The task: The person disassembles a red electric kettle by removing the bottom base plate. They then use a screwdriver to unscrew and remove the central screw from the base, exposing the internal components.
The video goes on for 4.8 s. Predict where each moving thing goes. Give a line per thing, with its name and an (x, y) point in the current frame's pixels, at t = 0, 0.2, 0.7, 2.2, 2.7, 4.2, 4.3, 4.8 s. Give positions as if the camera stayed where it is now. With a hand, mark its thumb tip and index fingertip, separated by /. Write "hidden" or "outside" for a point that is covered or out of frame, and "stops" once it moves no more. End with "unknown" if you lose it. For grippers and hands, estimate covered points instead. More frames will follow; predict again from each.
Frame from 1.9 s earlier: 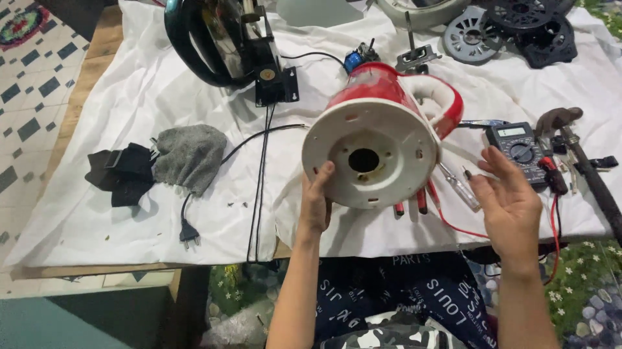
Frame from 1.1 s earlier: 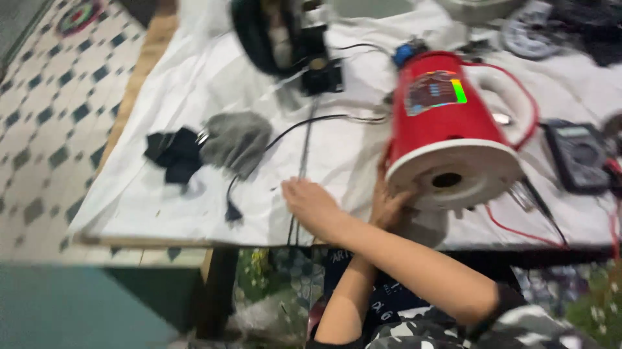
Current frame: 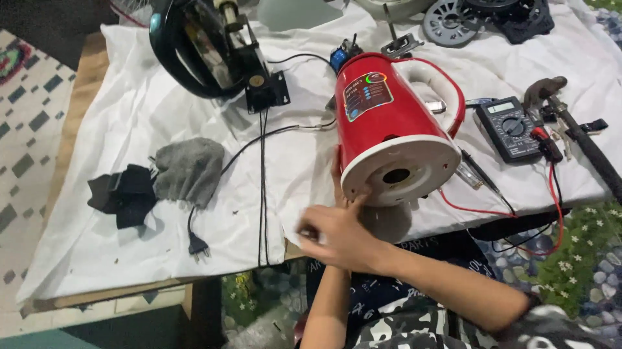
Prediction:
clear-handled screwdriver: (466, 173) (466, 173) (466, 173) (466, 173) (466, 173) (425, 209) (424, 208) (421, 213)
left hand: (373, 181)/(335, 141) (373, 185)/(328, 146) (378, 180)/(332, 136) (388, 182)/(337, 140) stops
right hand: (296, 236)/(302, 233) (360, 238)/(360, 233) (387, 175)/(386, 177) (388, 170)/(394, 173) (481, 169)/(492, 155) (437, 228)/(442, 211) (434, 227)/(440, 211) (423, 228)/(435, 214)

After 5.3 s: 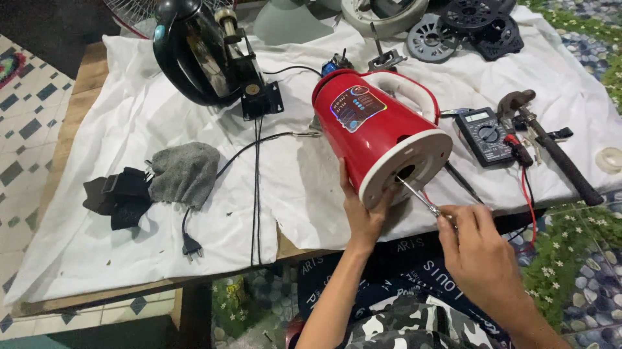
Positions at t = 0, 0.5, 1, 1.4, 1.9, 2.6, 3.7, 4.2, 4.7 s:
clear-handled screwdriver: (430, 205) (446, 204) (430, 193) (433, 191) (428, 191) (430, 194) (572, 204) (456, 195) (502, 188)
right hand: (440, 225)/(443, 215) (451, 210)/(451, 204) (436, 207)/(436, 196) (437, 190)/(433, 189) (433, 194)/(436, 201) (424, 203)/(427, 187) (540, 216)/(581, 199) (450, 207)/(457, 185) (497, 201)/(506, 175)

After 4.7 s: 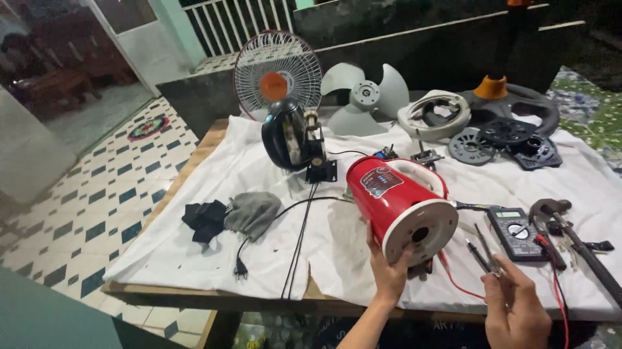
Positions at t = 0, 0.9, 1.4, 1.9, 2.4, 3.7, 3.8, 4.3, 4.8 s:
clear-handled screwdriver: (492, 262) (463, 270) (441, 267) (438, 266) (436, 261) (431, 257) (428, 255) (437, 251) (447, 274)
right hand: (493, 277)/(501, 255) (469, 291)/(470, 267) (448, 281)/(447, 264) (444, 279)/(441, 258) (446, 278)/(438, 252) (445, 267)/(436, 259) (435, 258)/(437, 260) (432, 258)/(441, 250) (444, 282)/(452, 274)

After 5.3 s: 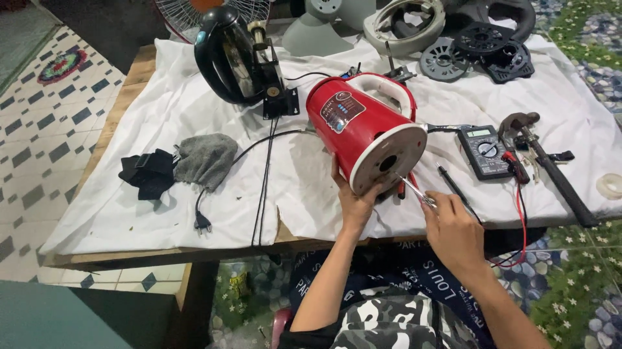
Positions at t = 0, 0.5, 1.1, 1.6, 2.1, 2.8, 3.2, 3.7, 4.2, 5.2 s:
red electric kettle: (365, 133) (370, 133) (359, 138) (358, 137) (356, 136) (348, 133) (363, 137) (361, 130) (365, 136) (360, 136)
clear-handled screwdriver: (423, 197) (447, 164) (445, 167) (439, 175) (440, 179) (443, 186) stops
left hand: (389, 179)/(329, 147) (369, 179)/(330, 138) (358, 183)/(322, 141) (353, 181)/(321, 146) (353, 184)/(317, 143) (343, 179)/(315, 140) (358, 183)/(322, 145) (348, 178)/(318, 145) (366, 179)/(320, 141) (361, 180)/(320, 146)
right hand: (421, 206)/(428, 197) (457, 188)/(449, 166) (439, 183)/(436, 172) (435, 183)/(440, 165) (399, 176)/(411, 144) (277, 214)/(249, 203) (243, 207)/(244, 209) (322, 204)/(321, 198) (390, 184)/(389, 179) (390, 178)/(407, 167)

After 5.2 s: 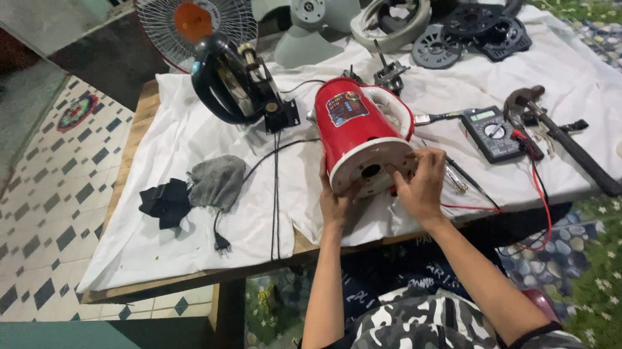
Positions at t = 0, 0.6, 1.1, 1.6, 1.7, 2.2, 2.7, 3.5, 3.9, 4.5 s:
clear-handled screwdriver: (452, 177) (452, 177) (452, 177) (446, 168) (445, 168) (427, 182) (420, 177) (412, 175) (413, 177) (410, 172)
left hand: (367, 179)/(321, 152) (374, 165)/(326, 137) (369, 169)/(326, 142) stops
right hand: (395, 172)/(411, 160) (402, 160)/(411, 123) (403, 161)/(414, 125) (453, 183)/(457, 168) (446, 181)/(455, 172) (442, 195)/(435, 180) (435, 188)/(425, 172) (425, 190)/(422, 181) (413, 186)/(420, 182) (413, 182)/(425, 183)

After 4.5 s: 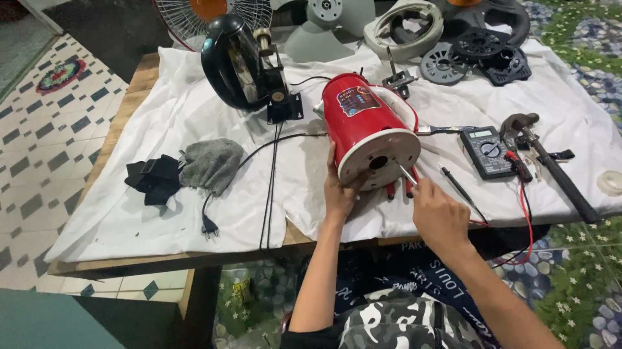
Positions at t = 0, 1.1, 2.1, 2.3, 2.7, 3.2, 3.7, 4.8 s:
clear-handled screwdriver: (412, 179) (417, 179) (418, 180) (420, 188) (422, 189) (418, 182) (423, 184) (416, 176)
right hand: (413, 191)/(424, 193) (418, 187)/(421, 178) (422, 187)/(426, 183) (421, 190)/(423, 188) (422, 203)/(429, 190) (420, 196)/(426, 192) (420, 191)/(424, 189) (419, 186)/(428, 185)

